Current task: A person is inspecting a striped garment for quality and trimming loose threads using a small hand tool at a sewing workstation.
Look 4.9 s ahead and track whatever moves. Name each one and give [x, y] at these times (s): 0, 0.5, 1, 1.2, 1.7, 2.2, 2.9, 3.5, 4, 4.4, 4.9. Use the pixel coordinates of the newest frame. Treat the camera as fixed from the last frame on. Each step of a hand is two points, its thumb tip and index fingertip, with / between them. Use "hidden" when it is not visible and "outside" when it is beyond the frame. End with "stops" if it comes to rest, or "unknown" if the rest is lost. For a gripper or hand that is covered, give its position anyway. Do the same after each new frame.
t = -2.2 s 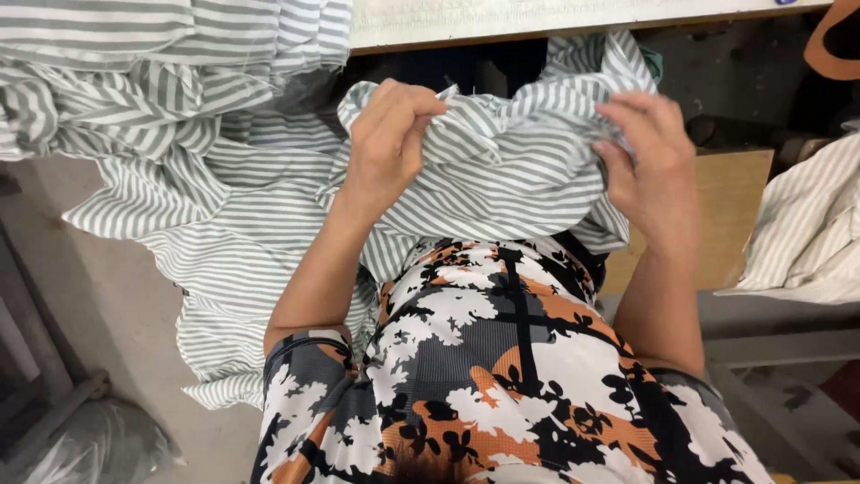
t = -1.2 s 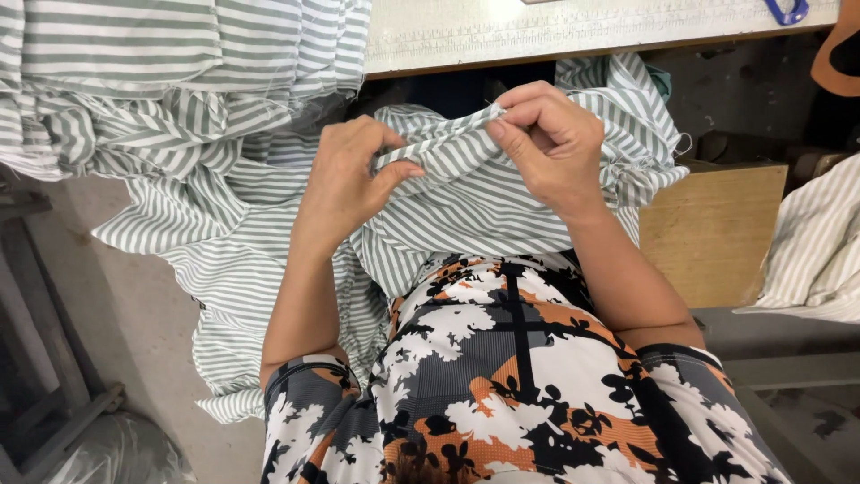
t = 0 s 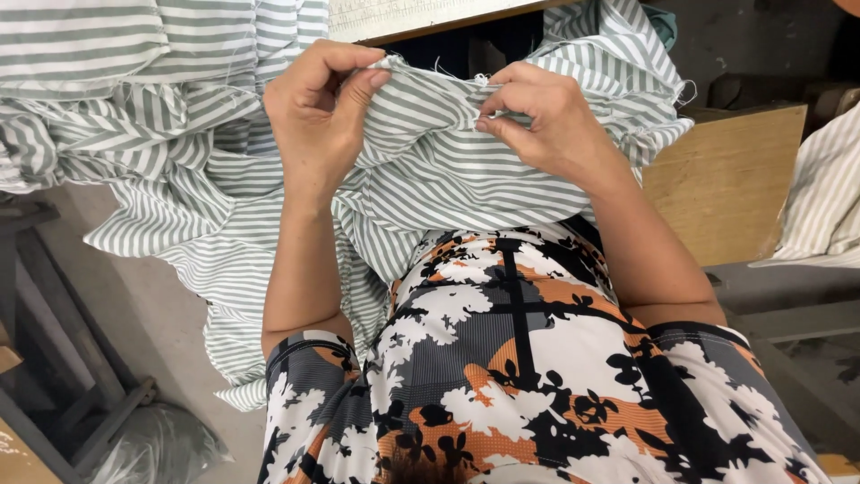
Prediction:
green-and-white striped garment: [464, 168] [460, 161] [457, 156] [456, 157] [463, 154] [463, 154] [462, 155] [452, 145] [454, 123] [471, 122] [474, 128]
left hand: [382, 64]/[379, 59] [371, 39]/[355, 43] [368, 30]/[392, 28] [416, 51]/[386, 25] [449, 83]/[395, 18] [452, 83]/[399, 12] [447, 79]/[406, 14] [363, 17]/[395, 29] outside [456, 45]/[449, 38] [471, 43]/[461, 32]
right hand: [477, 124]/[485, 118] [491, 84]/[477, 110] [518, 81]/[500, 92] [527, 77]/[495, 93] [515, 95]/[488, 103] [504, 88]/[487, 97] [476, 75]/[459, 68] [493, 57]/[486, 71] [480, 8]/[486, 6] [487, 8]/[494, 4] [483, 15]/[493, 15]

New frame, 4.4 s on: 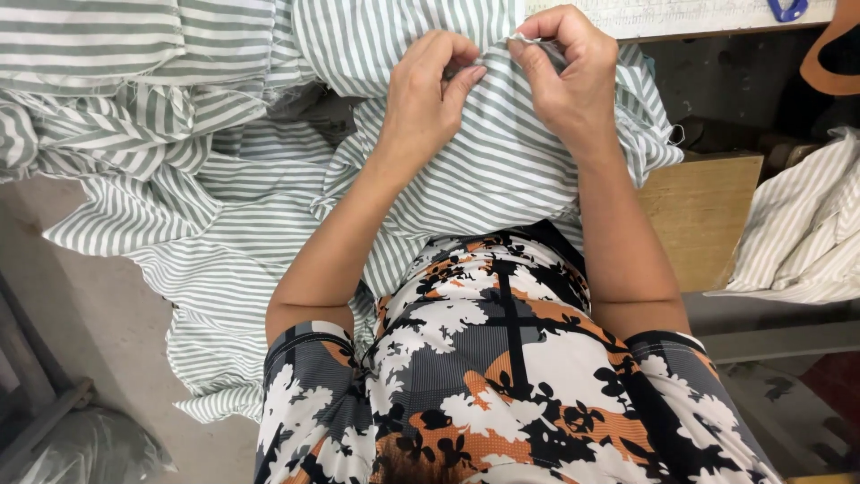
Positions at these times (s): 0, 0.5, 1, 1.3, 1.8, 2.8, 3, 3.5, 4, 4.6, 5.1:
green-and-white striped garment: [486, 145] [492, 152] [496, 154] [500, 153] [505, 150] [496, 152] [499, 156] [491, 161] [494, 171] [470, 208] [475, 176]
left hand: [479, 70]/[474, 62] [500, 72]/[490, 60] [516, 73]/[509, 54] [506, 63]/[507, 49] [508, 66]/[506, 65] [497, 100]/[490, 107] [486, 101]/[472, 125] [354, 101]/[380, 119] [358, 96]/[371, 117] [336, 139]/[350, 163] [351, 60]/[376, 92]
right hand: [514, 39]/[522, 36] [512, 46]/[522, 47] [513, 55]/[522, 59] [527, 59]/[529, 46] [529, 73]/[537, 60] [507, 110]/[515, 96] [510, 123]/[509, 117] [568, 134]/[572, 121] [586, 132]/[576, 142] [568, 162]/[577, 178] [634, 147]/[628, 160]

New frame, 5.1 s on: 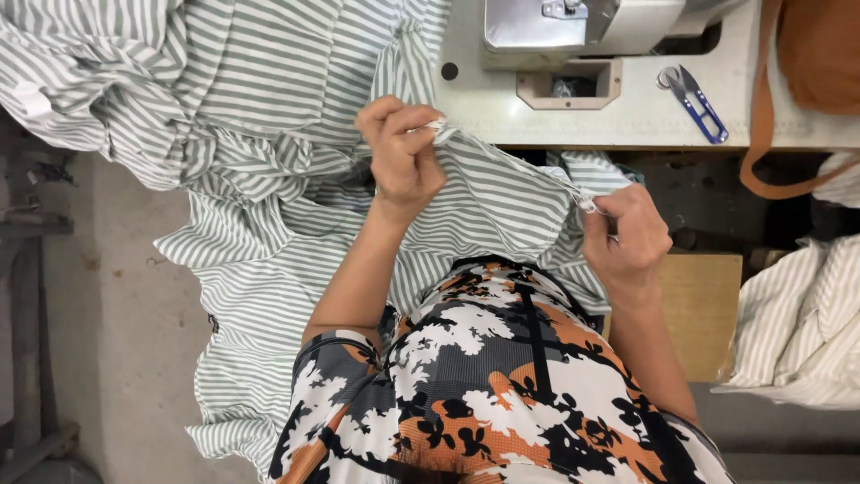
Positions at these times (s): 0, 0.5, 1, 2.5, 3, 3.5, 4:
green-and-white striped garment: [490, 202] [508, 161] [496, 166] [500, 183] [489, 189] [488, 183] [486, 177]
left hand: [425, 123]/[436, 142] [497, 103]/[501, 107] [494, 117]/[494, 125] [504, 138]/[501, 143] [482, 153]/[469, 159] [464, 188]/[446, 193] [437, 131]/[432, 142]
right hand: [597, 194]/[594, 203] [589, 156]/[599, 157] [514, 124]/[511, 112] [520, 137]/[528, 137] [510, 144]/[516, 147] [530, 134]/[520, 143] unknown

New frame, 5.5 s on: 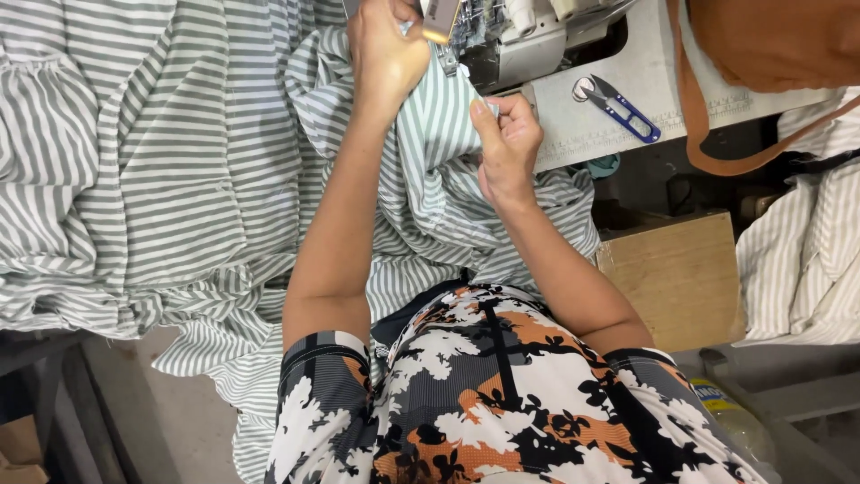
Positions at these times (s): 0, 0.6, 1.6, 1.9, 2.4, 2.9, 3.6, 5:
green-and-white striped garment: [443, 175] [447, 175] [451, 195] [447, 193] [439, 195] [445, 205] [445, 202] [465, 191]
left hand: [415, 25]/[420, 22] [433, 10]/[420, 24] [450, 105]/[465, 79] [442, 100]/[465, 80] [436, 88]/[459, 83] [435, 116]/[458, 106] [445, 116]/[456, 103] [458, 93]/[458, 94]
right hand: [477, 104]/[485, 103] [477, 103]/[485, 104] [474, 102]/[483, 96] [471, 98]/[481, 91] [465, 93]/[478, 90] [463, 91]/[474, 90] [458, 81]/[472, 88] [480, 59]/[510, 77]

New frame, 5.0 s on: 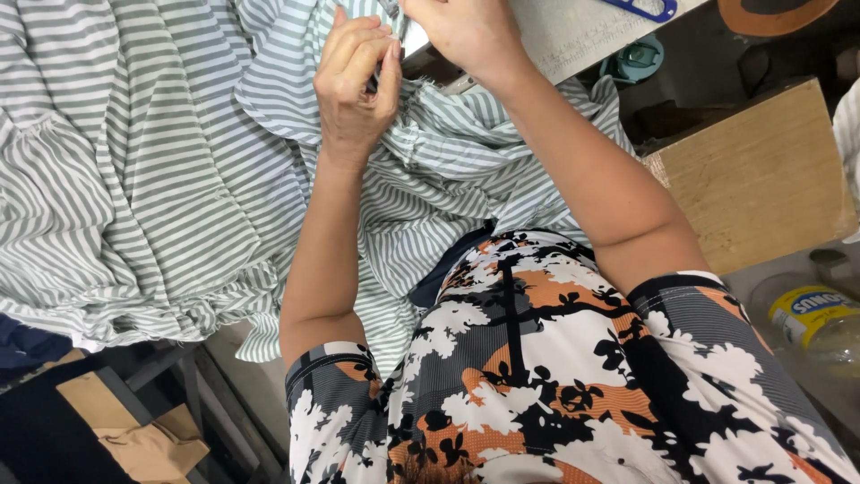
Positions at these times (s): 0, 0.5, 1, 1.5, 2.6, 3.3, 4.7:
green-and-white striped garment: [437, 148] [431, 149] [413, 152] [414, 155] [410, 155] [380, 173] [398, 202]
blue thread snips: [638, 5] [638, 5] [638, 5] [638, 5] outside hidden [588, 19]
left hand: [392, 45]/[396, 45] [393, 52]/[397, 56] [392, 55]/[392, 53] [385, 46]/[386, 47] [310, 13]/[317, 14] [311, 58]/[330, 47] [209, 214]/[206, 226]
right hand: outside/[450, 6] [402, 12]/[421, 23] [409, 27]/[420, 26] [405, 17]/[421, 23] [603, 15]/[612, 21] [381, 15]/outside [493, 111]/[478, 102]

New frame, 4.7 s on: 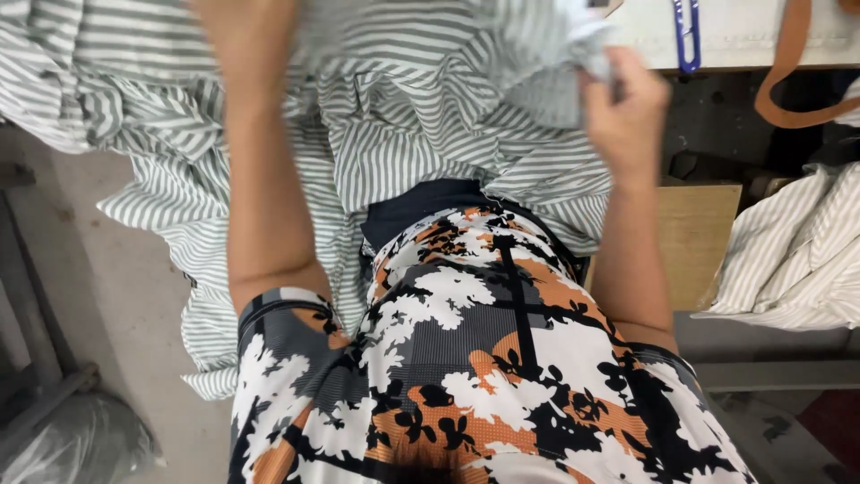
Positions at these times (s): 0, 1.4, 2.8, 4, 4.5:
green-and-white striped garment: [470, 108] [427, 170] [452, 147] [531, 103] [482, 86]
left hand: outside [353, 156]/[351, 157] [199, 73]/[185, 84] outside unknown
right hand: [590, 70]/[582, 53] [358, 148]/[349, 144] [494, 142]/[514, 128] [650, 117]/[643, 106] [704, 21]/[718, 26]

